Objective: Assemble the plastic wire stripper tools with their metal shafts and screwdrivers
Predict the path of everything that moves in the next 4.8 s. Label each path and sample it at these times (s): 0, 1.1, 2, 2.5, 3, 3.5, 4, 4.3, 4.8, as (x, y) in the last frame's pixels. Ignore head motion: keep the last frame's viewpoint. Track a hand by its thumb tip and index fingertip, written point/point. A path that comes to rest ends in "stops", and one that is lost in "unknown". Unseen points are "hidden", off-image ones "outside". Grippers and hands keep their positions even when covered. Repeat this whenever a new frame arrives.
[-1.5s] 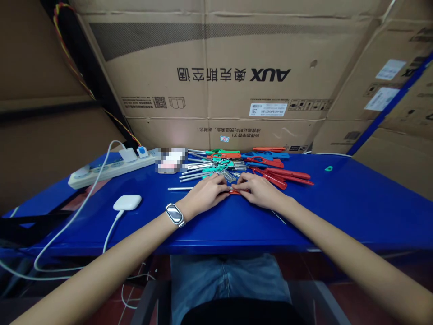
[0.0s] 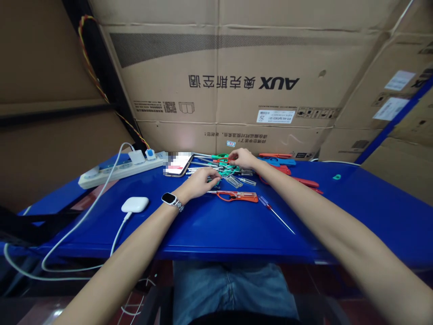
teal plastic trigger: hidden hidden hidden hidden (228, 178) (226, 193) (227, 195) (227, 195) (231, 195)
left hand: (220, 179)/(220, 181) (213, 180)/(214, 182) (222, 174)/(221, 172) (216, 168)/(214, 171) (225, 176)/(225, 177) (223, 191)/(224, 193) (221, 191)/(223, 194) (221, 191)/(224, 194) (226, 193)/(227, 194)
right hand: (230, 164)/(228, 160) (227, 172)/(225, 170) (229, 168)/(229, 171) (230, 177)/(229, 166) (232, 181)/(227, 179) (236, 192)/(232, 191) (234, 192)/(235, 194) (234, 192)/(234, 194) (231, 190)/(232, 188)

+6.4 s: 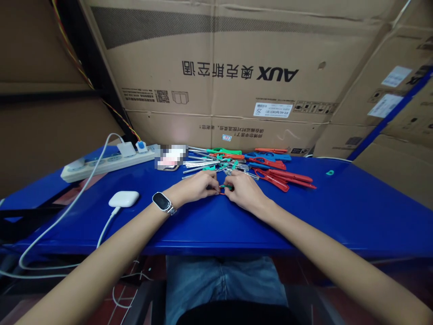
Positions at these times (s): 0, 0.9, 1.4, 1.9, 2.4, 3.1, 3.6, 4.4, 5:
orange tool body with metal shaft: (223, 191) (233, 189) (234, 188) (234, 188) (234, 188) (230, 190) (230, 190) (229, 190) (226, 186)
orange plastic cover half: (234, 157) (234, 157) (230, 155) (233, 148) (235, 175) (232, 185) (231, 186) (231, 188) (227, 185)
left hand: (218, 192)/(218, 196) (212, 187)/(220, 188) (206, 186)/(218, 180) (212, 174)/(216, 173) (224, 182)/(226, 172) (204, 180)/(213, 179) (213, 186)/(216, 182) (228, 197)/(224, 190) (222, 188)/(219, 186)
right hand: (227, 187)/(225, 189) (234, 168)/(228, 168) (231, 159)/(228, 158) (240, 152)/(233, 150) (236, 176)/(232, 173) (234, 191)/(231, 185) (233, 193)/(230, 186) (232, 197)/(234, 190) (229, 193)/(237, 192)

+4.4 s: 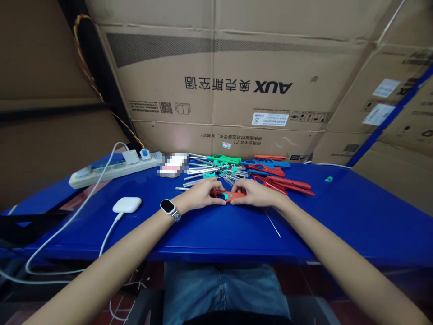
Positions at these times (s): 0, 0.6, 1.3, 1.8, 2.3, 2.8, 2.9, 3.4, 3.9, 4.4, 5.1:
orange tool body with metal shaft: (229, 197) (225, 192) (224, 184) (199, 181) (203, 174) (206, 178) (205, 179) (205, 182) (205, 181) (204, 182) (215, 184)
orange plastic cover half: (231, 195) (227, 192) (225, 185) (199, 184) (202, 175) (204, 179) (204, 180) (204, 183) (204, 181) (202, 183) (214, 185)
teal plastic trigger: (225, 196) (223, 190) (220, 182) (199, 177) hidden hidden hidden hidden hidden hidden hidden
small teal collar: hidden hidden hidden hidden hidden (245, 162) (246, 163) (248, 167) (243, 167) (241, 173) (220, 180)
left hand: (227, 204)/(224, 196) (222, 195)/(219, 192) (220, 168)/(218, 180) (212, 161)/(211, 167) (212, 176)/(209, 179) (214, 180)/(211, 184) (215, 179)/(210, 186) (215, 183)/(208, 190) (214, 181)/(209, 189) (213, 183)/(204, 191) (220, 189)/(223, 169)
right hand: (232, 204)/(233, 197) (228, 200)/(237, 198) (228, 184)/(230, 192) (222, 185)/(227, 193) (215, 183)/(219, 184) (242, 166)/(242, 167) (245, 162)/(245, 165) (245, 162)/(244, 166) (244, 165)/(243, 165) (242, 170)/(245, 173) (222, 181)/(226, 180)

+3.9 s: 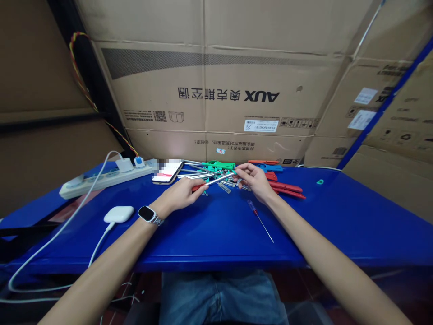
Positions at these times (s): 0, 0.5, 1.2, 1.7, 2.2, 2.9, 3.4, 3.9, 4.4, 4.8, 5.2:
orange tool body with metal shaft: (198, 188) (197, 189) (209, 190) (210, 194) (219, 180) (229, 180) (212, 203) (220, 204) (218, 203) (212, 205) (212, 205)
orange plastic cover half: (197, 188) (195, 189) (208, 191) (210, 195) (217, 181) (229, 184) (215, 202) (223, 203) (221, 202) (215, 204) (215, 204)
teal plastic trigger: hidden hidden hidden hidden (221, 178) (227, 175) hidden hidden hidden (205, 204) (205, 204)
small teal collar: (235, 172) (233, 178) (212, 186) (213, 192) (233, 173) (232, 157) hidden hidden hidden hidden (187, 210)
screwdriver with purple handle: (260, 219) (260, 219) (260, 219) (260, 219) (260, 219) (260, 219) (260, 219) (260, 219) (256, 218) (216, 180) (211, 177)
left hand: (207, 187)/(202, 195) (207, 190)/(198, 197) (214, 194)/(216, 175) (213, 196)/(220, 178) (209, 191)/(210, 188) (186, 172)/(190, 191) (211, 188)/(198, 201) (223, 202)/(221, 201) (227, 206)/(224, 202) (221, 184)/(219, 189) (215, 182)/(213, 189)
right hand: (235, 170)/(236, 171) (234, 175)/(238, 178) (214, 187)/(219, 186) (214, 194)/(220, 192) (233, 174)/(236, 172) (222, 183)/(223, 178) (214, 209)/(210, 200) (242, 189)/(241, 187) (241, 197)/(239, 193) (212, 161)/(217, 163) (209, 170)/(216, 174)

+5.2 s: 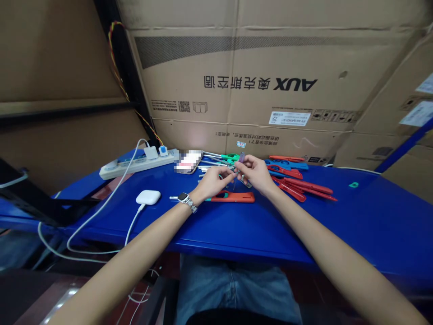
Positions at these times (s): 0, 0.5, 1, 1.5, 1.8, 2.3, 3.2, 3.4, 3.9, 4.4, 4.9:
screwdriver with purple handle: (239, 169) (237, 174) (248, 171) (253, 169) (255, 168) (246, 173) (262, 166) (260, 166) hidden (283, 172) (275, 174)
left hand: (237, 174)/(234, 181) (226, 173)/(223, 180) (229, 181)/(230, 180) (233, 182)/(231, 184) (230, 182)/(229, 183) (226, 180)/(227, 182) (235, 183)/(232, 185) (235, 184)/(232, 185) (242, 188)/(240, 184) (243, 199)/(240, 193) (243, 198)/(239, 193)
right hand: (233, 162)/(239, 166) (235, 169)/(237, 172) (240, 164)/(243, 167) (243, 160)/(247, 163) (246, 158)/(249, 161) (236, 168)/(240, 170) (249, 156)/(252, 159) (247, 158)/(249, 161) (247, 158)/(252, 162) (248, 164)/(254, 168) (246, 166)/(251, 170)

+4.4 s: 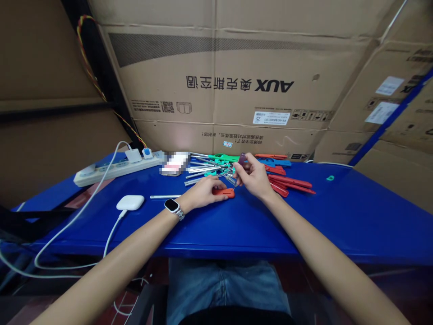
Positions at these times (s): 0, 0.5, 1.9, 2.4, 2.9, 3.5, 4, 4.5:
left hand: (230, 198)/(227, 192) (230, 198)/(227, 193) (245, 160)/(241, 162) (243, 158)/(242, 155) (241, 161)/(244, 162) (242, 159)/(242, 160) (246, 162)/(245, 163) (247, 161)/(241, 159)
right hand: (233, 164)/(239, 168) (231, 166)/(237, 170) (227, 172)/(229, 169) (231, 171)/(237, 175) (233, 171)/(232, 172) (231, 171)/(233, 170) (231, 169)/(238, 167) (228, 169)/(241, 171)

